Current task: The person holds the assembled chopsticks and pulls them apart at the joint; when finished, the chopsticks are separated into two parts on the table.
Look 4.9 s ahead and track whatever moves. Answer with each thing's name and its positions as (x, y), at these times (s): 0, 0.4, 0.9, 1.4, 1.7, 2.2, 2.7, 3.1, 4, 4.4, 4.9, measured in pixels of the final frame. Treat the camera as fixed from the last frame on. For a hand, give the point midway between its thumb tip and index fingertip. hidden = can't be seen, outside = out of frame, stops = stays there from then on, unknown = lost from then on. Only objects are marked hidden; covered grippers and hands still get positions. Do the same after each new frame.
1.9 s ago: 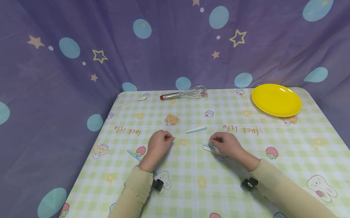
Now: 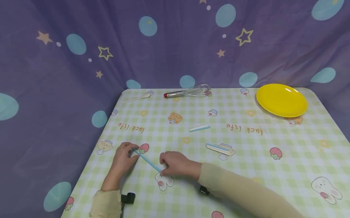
light blue chopstick half: (141, 155) (141, 154) (142, 153) (142, 154) (148, 154) (163, 151) (180, 147) (191, 146) (194, 146) (194, 146) (187, 144)
light blue chopstick half: (155, 167) (155, 165) (156, 163) (160, 159) (166, 155) (182, 148) (199, 144) (209, 145) (212, 146) (212, 146) (221, 143)
left hand: (134, 152) (134, 153) (135, 153) (139, 155) (146, 155) (161, 152) (178, 147) (190, 147) (198, 147) (198, 147) (187, 144)
right hand: (158, 170) (158, 170) (158, 167) (163, 161) (169, 155) (184, 148) (202, 144) (203, 147) (201, 147) (201, 147) (212, 143)

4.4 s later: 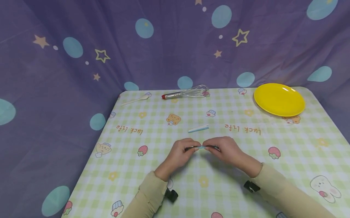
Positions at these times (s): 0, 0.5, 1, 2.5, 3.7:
light blue chopstick half: (192, 147) (185, 146) (183, 141) (189, 136) (200, 131)
light blue chopstick half: (211, 147) (220, 144) (221, 139) (221, 136) (214, 144)
left hand: (196, 148) (185, 145) (182, 140) (180, 137) (191, 132)
right hand: (199, 148) (210, 144) (216, 138) (222, 136) (216, 145)

